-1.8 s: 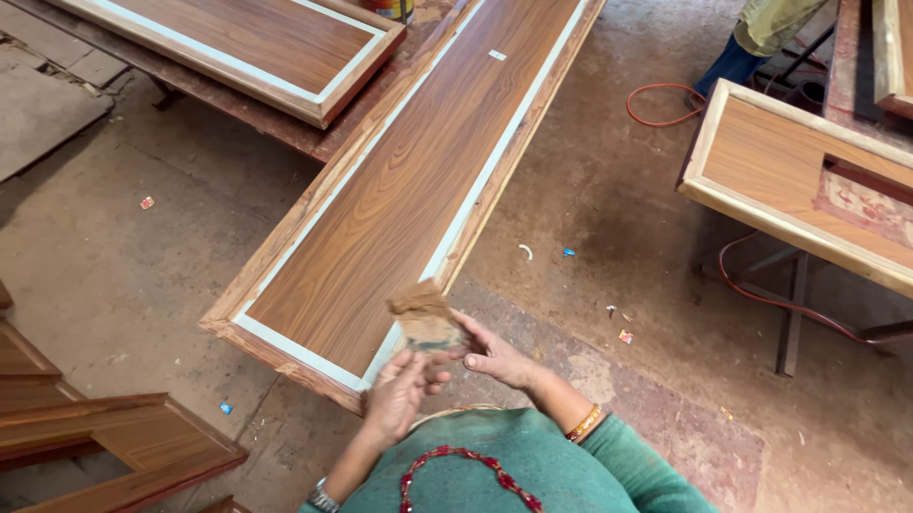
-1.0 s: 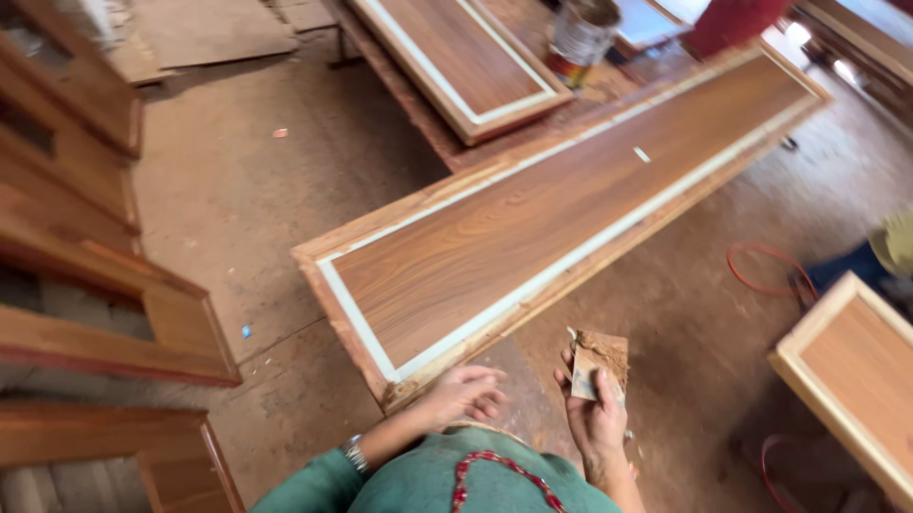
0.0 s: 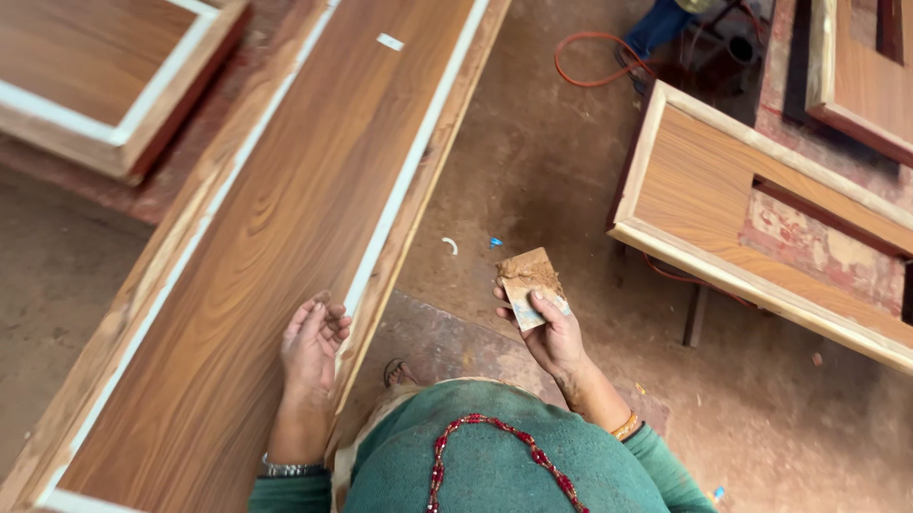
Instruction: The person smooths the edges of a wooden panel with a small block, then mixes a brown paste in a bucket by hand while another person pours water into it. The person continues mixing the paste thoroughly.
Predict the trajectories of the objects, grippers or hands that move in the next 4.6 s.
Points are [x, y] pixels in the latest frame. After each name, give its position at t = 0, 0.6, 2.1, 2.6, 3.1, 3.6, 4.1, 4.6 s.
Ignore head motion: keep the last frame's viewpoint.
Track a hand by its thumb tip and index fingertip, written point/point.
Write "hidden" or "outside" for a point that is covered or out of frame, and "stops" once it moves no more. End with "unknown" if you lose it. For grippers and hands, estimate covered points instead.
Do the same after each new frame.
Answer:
flat paste-covered scraper: [532, 286] [513, 208] outside outside hidden hidden hidden hidden
left hand: [320, 305]/[326, 296] [326, 269]/[329, 262] outside outside outside outside outside outside
right hand: [538, 295]/[520, 279] [519, 206]/[504, 202] outside outside outside outside outside outside

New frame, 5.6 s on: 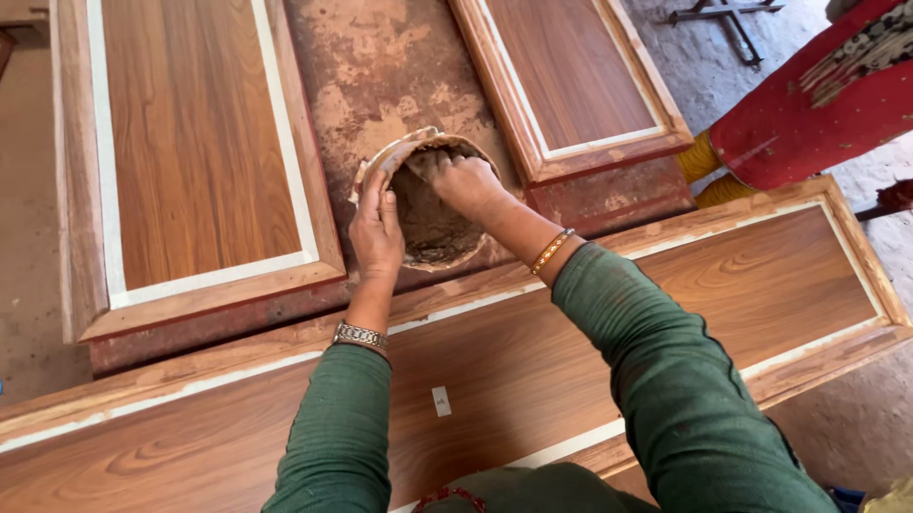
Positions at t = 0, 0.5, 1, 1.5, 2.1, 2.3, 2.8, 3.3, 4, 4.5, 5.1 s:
flat paste-covered scraper: [424, 165] hidden hidden hidden [396, 202] [389, 207] [395, 219] [400, 230] hidden hidden hidden
left hand: [389, 192]/[380, 171] [377, 189]/[374, 172] [392, 196]/[390, 176] [383, 200]/[382, 182] [372, 196]/[371, 180] [376, 197]/[373, 182] [382, 199]/[375, 184] [381, 211]/[375, 195] [373, 214]/[374, 197] [374, 215]/[374, 197] [382, 215]/[377, 199]
right hand: [443, 185]/[439, 175] [422, 168]/[420, 151] [405, 185]/[403, 181] [431, 193]/[434, 193] [393, 199]/[388, 201] [387, 210]/[385, 213] [389, 194]/[392, 199] [407, 229]/[403, 232] [409, 256]/[404, 250] [414, 259]/[404, 255] [410, 227]/[408, 231]

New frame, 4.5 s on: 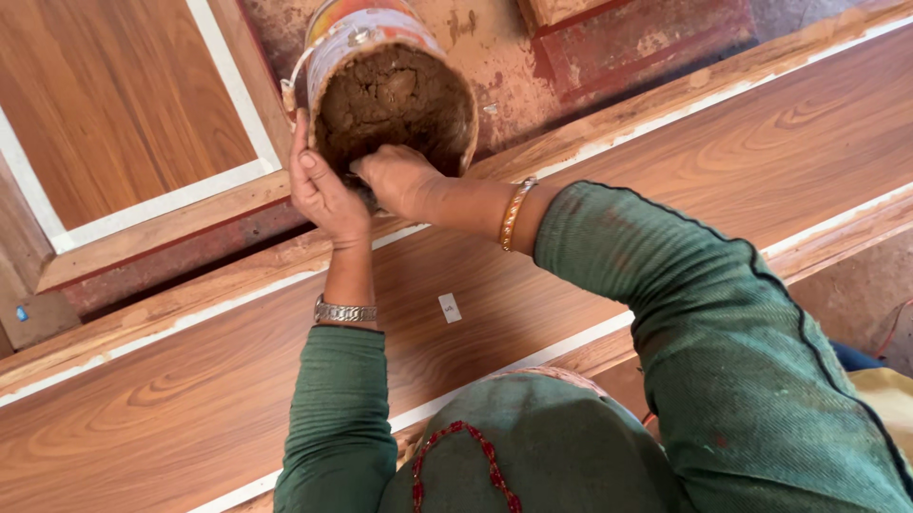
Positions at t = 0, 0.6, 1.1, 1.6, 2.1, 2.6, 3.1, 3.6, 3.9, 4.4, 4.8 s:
flat paste-covered scraper: hidden hidden [410, 143] hidden hidden hidden hidden [376, 92] [345, 127] [339, 132] hidden
small bucket of brown paste: [384, 100] [383, 103] [382, 108] [382, 109] [391, 120] [386, 98] [391, 111] [381, 109] [385, 96] [393, 88] [417, 83]
left hand: [303, 151]/[299, 114] [315, 149]/[304, 116] [324, 152]/[315, 117] [328, 148]/[321, 115] [328, 141]/[318, 110] [329, 144]/[320, 113] [331, 148]/[320, 115] [302, 141]/[299, 108] [299, 131]/[296, 100] [310, 135]/[307, 102] [341, 138]/[330, 104]
right hand: [378, 181]/[365, 175] [368, 121]/[367, 126] [437, 156]/[438, 143] [426, 162]/[433, 165] [414, 120]/[418, 127] [422, 169]/[425, 169] [402, 148]/[404, 153] [391, 107]/[389, 110] [356, 127]/[352, 125] [337, 138]/[330, 118] [345, 105]/[338, 102]

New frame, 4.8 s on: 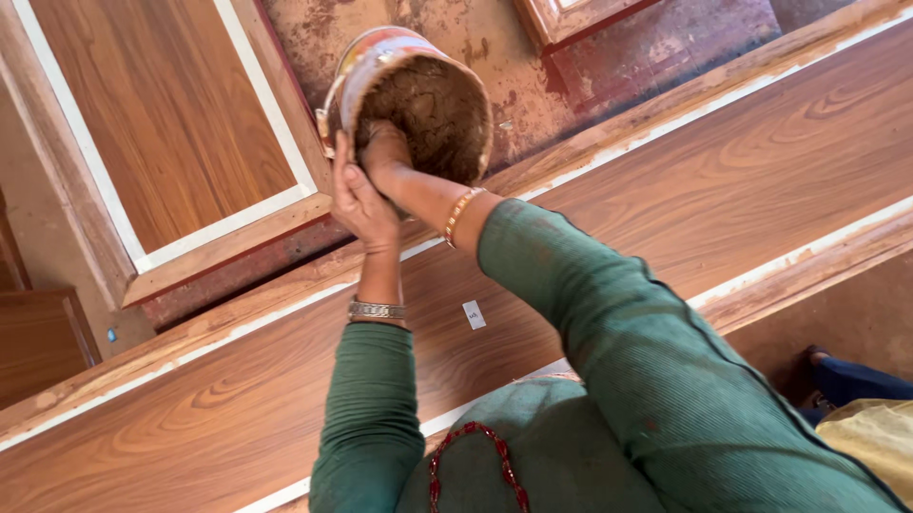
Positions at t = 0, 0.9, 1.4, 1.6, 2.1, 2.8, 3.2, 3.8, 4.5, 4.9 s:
small bucket of brown paste: [408, 114] [386, 119] [354, 114] [353, 113] [353, 98] [360, 119] [368, 117] [374, 117] [373, 122] [388, 121]
left hand: [342, 166]/[334, 137] [329, 141]/[322, 118] [345, 125]/[322, 105] [344, 127]/[320, 105] [344, 132]/[321, 111] [359, 145]/[339, 120] [361, 145]/[341, 119] [366, 143]/[349, 114] stops
right hand: [354, 138]/[348, 136] [394, 123]/[396, 119] [429, 46]/[443, 42] [446, 44]/[453, 43] [428, 65]/[437, 74] [423, 80]/[439, 83] [474, 122]/[486, 120] [455, 106]/[455, 99] [472, 120]/[480, 126] [472, 134]/[481, 136]

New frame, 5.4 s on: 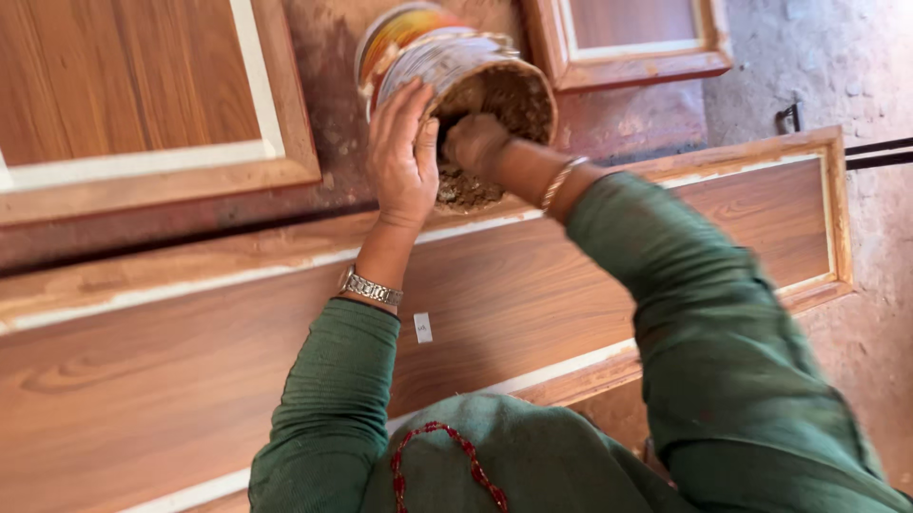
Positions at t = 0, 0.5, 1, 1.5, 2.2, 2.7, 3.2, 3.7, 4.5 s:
small bucket of brown paste: [455, 104] [454, 105] [452, 103] [444, 101] [455, 115] [459, 104] [443, 95] [447, 87] [458, 96]
left hand: [435, 122]/[429, 90] [424, 116]/[412, 86] [420, 115]/[410, 85] [421, 118]/[409, 87] [403, 138]/[391, 107] [414, 134]/[399, 103] [396, 104]/[379, 75] [397, 96]/[381, 65] [413, 102]/[399, 74]
right hand: [452, 159]/[462, 160] [477, 121]/[474, 120] [482, 144]/[484, 146] [469, 170]/[474, 170] [443, 158]/[445, 159] [427, 184]/[426, 182] [441, 93]/[440, 97] [416, 117]/[420, 123] [415, 52]/[417, 58]

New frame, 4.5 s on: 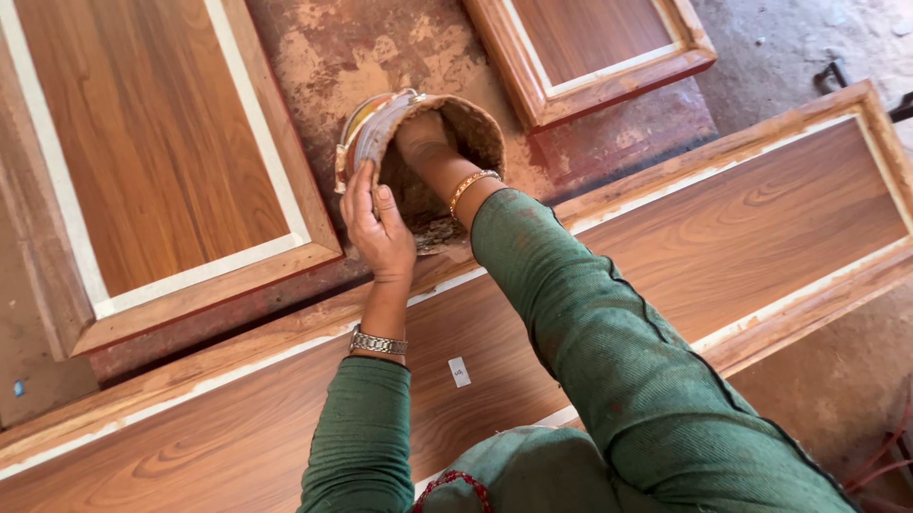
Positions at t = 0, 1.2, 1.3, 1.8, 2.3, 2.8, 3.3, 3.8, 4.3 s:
small bucket of brown paste: [422, 168] [412, 166] [414, 171] [424, 160] [430, 163] [431, 166] [434, 170] [434, 151] [409, 130]
left hand: [382, 183]/[368, 161] [390, 188]/[376, 165] [395, 188]/[381, 164] [393, 185]/[376, 162] [397, 187]/[382, 164] [393, 183]/[378, 161] [398, 185]/[383, 161] [400, 177]/[386, 153] [369, 139]/[355, 113]
right hand: [399, 126]/[402, 130] [442, 173]/[449, 164] [434, 191]/[443, 168] [420, 139]/[416, 133] [428, 203]/[428, 203] [419, 201]/[421, 195] [410, 179]/[408, 174] [437, 203]/[449, 204] [426, 148]/[438, 150]

